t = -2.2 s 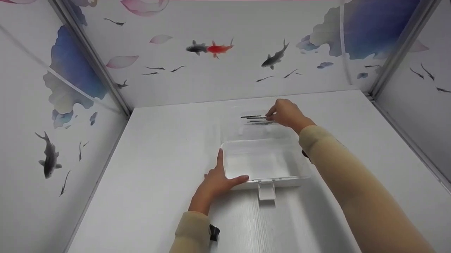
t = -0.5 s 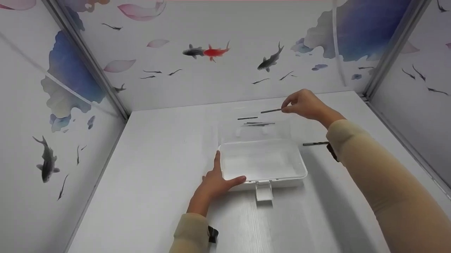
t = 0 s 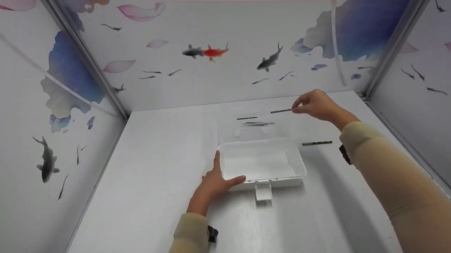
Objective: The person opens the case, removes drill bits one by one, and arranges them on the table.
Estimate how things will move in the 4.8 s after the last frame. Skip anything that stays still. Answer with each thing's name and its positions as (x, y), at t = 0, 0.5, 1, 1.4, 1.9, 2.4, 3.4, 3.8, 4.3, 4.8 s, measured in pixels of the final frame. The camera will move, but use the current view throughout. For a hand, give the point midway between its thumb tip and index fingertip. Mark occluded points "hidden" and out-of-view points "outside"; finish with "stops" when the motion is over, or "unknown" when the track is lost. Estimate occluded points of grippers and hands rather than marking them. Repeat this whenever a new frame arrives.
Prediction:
dark metal drill bit: (281, 111) (291, 112) (297, 117) (304, 121) (308, 128) (312, 137) (315, 147) stops
right hand: (295, 112) (305, 114) (310, 118) (317, 122) (320, 128) (324, 137) (326, 147) stops

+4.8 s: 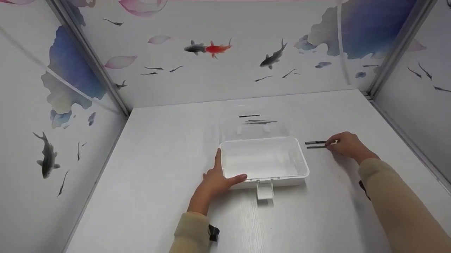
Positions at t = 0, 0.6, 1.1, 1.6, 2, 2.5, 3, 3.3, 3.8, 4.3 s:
right hand: (329, 147) (330, 147) (330, 147) (329, 145) (322, 128) (318, 107) (300, 101) (287, 107) (276, 117) (275, 120)

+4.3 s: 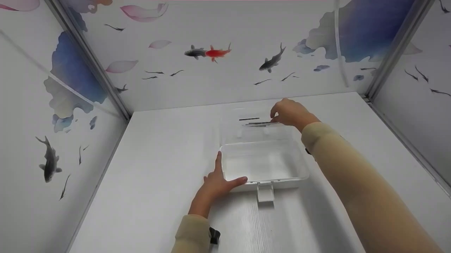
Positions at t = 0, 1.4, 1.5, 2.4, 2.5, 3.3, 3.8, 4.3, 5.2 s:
gray metal drill bit: (265, 124) (264, 119) (263, 119) (269, 118) (269, 118) (274, 111) (286, 119) (298, 125) (317, 144)
right hand: (275, 123) (277, 120) (276, 120) (281, 120) (281, 119) (286, 113) (299, 120) (311, 126) (327, 144)

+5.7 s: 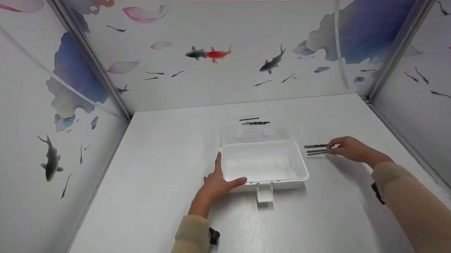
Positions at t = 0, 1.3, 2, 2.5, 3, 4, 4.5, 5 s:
right hand: (328, 152) (328, 154) (329, 152) (333, 132) (326, 118) (285, 112) (272, 121) (268, 125)

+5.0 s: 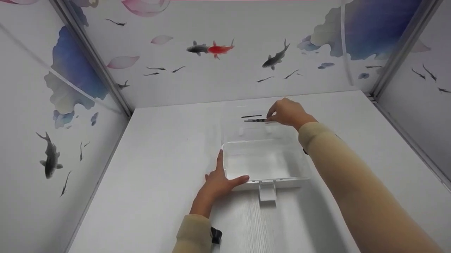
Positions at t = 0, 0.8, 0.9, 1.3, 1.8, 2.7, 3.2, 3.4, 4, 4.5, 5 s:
black and silver twist drill bit: (258, 120) (264, 117) (264, 117) (264, 116) (266, 114) (288, 101) (305, 105) (309, 109) (315, 116) (320, 123) (322, 134)
right hand: (271, 122) (277, 120) (278, 120) (276, 118) (279, 115) (301, 102) (319, 107) (322, 110) (328, 118) (332, 125) (333, 135)

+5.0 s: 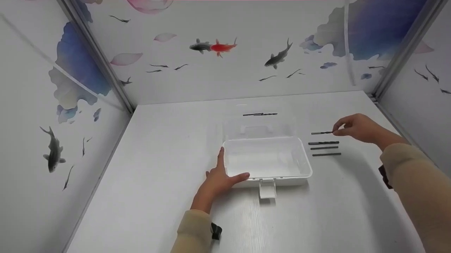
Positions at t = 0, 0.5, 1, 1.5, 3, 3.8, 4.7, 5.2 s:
black and silver twist drill bit: (323, 133) (322, 146) (324, 152) (325, 156) (326, 160) stops
right hand: (335, 134) (333, 147) (334, 153) (336, 157) (336, 160) (341, 139) (308, 107) (283, 101)

